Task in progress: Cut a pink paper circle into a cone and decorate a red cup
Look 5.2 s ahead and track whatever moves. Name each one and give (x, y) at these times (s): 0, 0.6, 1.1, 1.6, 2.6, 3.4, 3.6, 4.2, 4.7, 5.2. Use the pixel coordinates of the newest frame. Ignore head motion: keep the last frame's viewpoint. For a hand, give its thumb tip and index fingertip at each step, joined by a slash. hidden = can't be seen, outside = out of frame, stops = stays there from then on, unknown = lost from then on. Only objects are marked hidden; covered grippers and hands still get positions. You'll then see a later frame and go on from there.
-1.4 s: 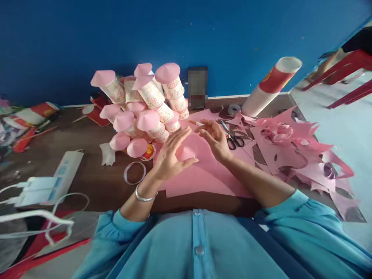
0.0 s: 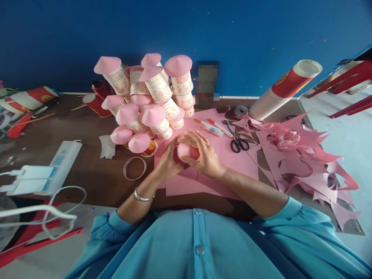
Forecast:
left hand: (190, 163)/(181, 136) (182, 145)/(181, 136) (179, 143)/(181, 137) (179, 142)/(178, 135) (203, 154)/(208, 153) (204, 154)/(210, 143) (202, 159)/(204, 134) (202, 159)/(201, 137) (201, 160)/(202, 135) (191, 166)/(190, 138)
right hand: (179, 157)/(185, 129) (181, 156)/(187, 129) (182, 156)/(188, 130) (183, 156)/(189, 130) (213, 131)/(217, 111) (209, 132)/(210, 118) (205, 135)/(206, 121) (195, 138)/(196, 125) (194, 139)/(195, 126) (182, 156)/(187, 129)

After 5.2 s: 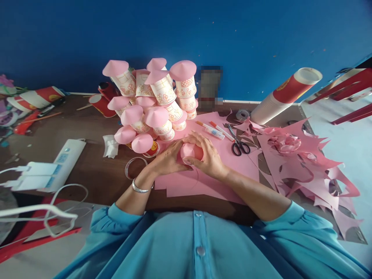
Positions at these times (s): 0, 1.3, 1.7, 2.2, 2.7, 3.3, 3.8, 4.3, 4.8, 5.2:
left hand: (192, 167)/(192, 140) (194, 166)/(192, 140) (196, 160)/(196, 130) (200, 165)/(205, 133) (202, 161)/(202, 128) (199, 161)/(200, 134) (193, 169)/(188, 137) (194, 162)/(192, 143) (192, 161)/(191, 147) (192, 162)/(191, 148)
right hand: (184, 157)/(189, 130) (194, 148)/(202, 122) (209, 147)/(211, 121) (212, 152)/(216, 127) (189, 170)/(200, 136) (191, 167)/(197, 139) (193, 162)/(205, 127) (184, 157)/(196, 126) stops

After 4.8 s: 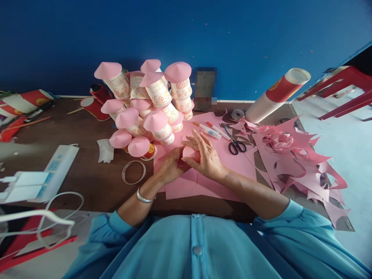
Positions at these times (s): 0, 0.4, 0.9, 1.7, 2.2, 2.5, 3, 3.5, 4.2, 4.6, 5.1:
left hand: (191, 162)/(189, 148) (191, 163)/(189, 149) (190, 164)/(190, 147) (190, 167)/(186, 144) (189, 170)/(186, 142) (188, 169)/(185, 140) (197, 165)/(196, 134) (210, 158)/(216, 145) (210, 164)/(213, 138) (197, 172)/(190, 136) (194, 163)/(188, 151)
right hand: (182, 157)/(193, 128) (184, 158)/(193, 130) (191, 154)/(198, 125) (188, 161)/(193, 133) (188, 163)/(197, 131) (187, 159)/(194, 131) (212, 146)/(215, 119) (222, 135)/(227, 116) (203, 147)/(205, 131) (209, 143)/(202, 136) (202, 153)/(193, 147)

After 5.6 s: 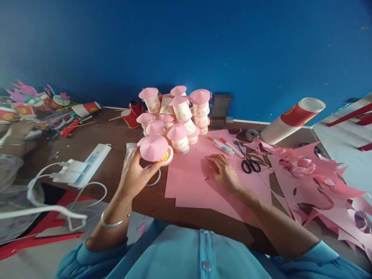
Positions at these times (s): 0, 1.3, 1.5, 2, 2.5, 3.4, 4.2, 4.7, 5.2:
left hand: (163, 160)/(152, 145) (158, 157)/(148, 146) (152, 159)/(142, 150) (203, 197)/(193, 203) (222, 163)/(222, 165) (215, 164)/(215, 165) (215, 163)/(214, 165) (215, 165)/(215, 166) (204, 182)/(204, 182)
right hand: (211, 165)/(205, 160) (211, 165)/(205, 161) (211, 165)/(205, 161) (211, 165)/(205, 161) (216, 162)/(210, 160) (237, 145)/(233, 139) (236, 131)/(235, 133) (268, 128)/(262, 124) (215, 165)/(214, 164)

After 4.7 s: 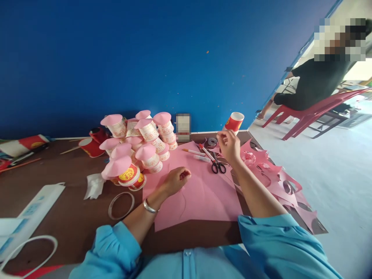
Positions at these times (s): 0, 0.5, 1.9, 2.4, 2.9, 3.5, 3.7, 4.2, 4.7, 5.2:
silver metal ring: (121, 206) (121, 206) (143, 215) (164, 188) (179, 176) (177, 179) (178, 179) (180, 180) (178, 181) (182, 183)
left hand: (187, 176)/(188, 177) (180, 195)/(181, 195) (143, 230)/(145, 230) (165, 199)/(164, 199) (178, 187)/(177, 188) (176, 189)/(176, 191) (176, 190)/(176, 191) (177, 192)/(179, 193) (177, 192)/(178, 192) (179, 196)/(181, 196)
right hand: (218, 136)/(214, 134) (188, 176)/(187, 175) (196, 182)/(193, 182) (186, 186)/(185, 188) (199, 168)/(198, 170) (191, 167)/(190, 164) (190, 165)/(189, 167) (186, 167)/(185, 167) (196, 210)/(192, 192) (194, 224)/(188, 201)

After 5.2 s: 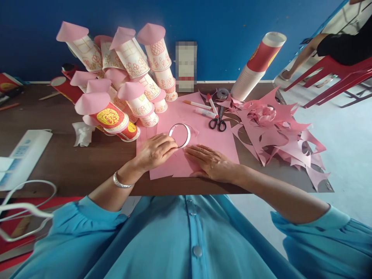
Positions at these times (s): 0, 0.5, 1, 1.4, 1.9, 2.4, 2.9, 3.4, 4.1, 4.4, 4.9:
silver metal ring: (180, 136) (185, 147) (181, 147) (181, 149) (182, 148) (186, 151) (186, 156) stops
pink paper sheet: (210, 143) (211, 148) (207, 152) (209, 151) (207, 154) (204, 152) (204, 152) (204, 152) (209, 149) (204, 143) (203, 138)
black-handled scissors: (218, 121) (218, 121) (218, 121) (218, 121) (218, 121) (218, 121) (214, 124) (213, 122) (205, 122) (207, 116) (208, 110)
left hand: (176, 148)/(177, 149) (178, 155)/(177, 158) (174, 157)/(175, 160) (175, 157)/(174, 160) (175, 159)/(176, 161) (179, 160)/(178, 162) (177, 163)/(179, 167) (165, 134)/(171, 128) (166, 122)/(170, 124) (170, 116)/(175, 119) (169, 112)/(172, 116)
right hand: (191, 175)/(186, 155) (199, 178)/(193, 170) (196, 186)/(190, 180) (199, 184)/(194, 177) (199, 192)/(193, 184) (211, 155)/(203, 152) (219, 125)/(214, 128) (216, 121)/(211, 121) (207, 122)/(198, 115) (209, 118)/(203, 114) (209, 109)/(201, 105)

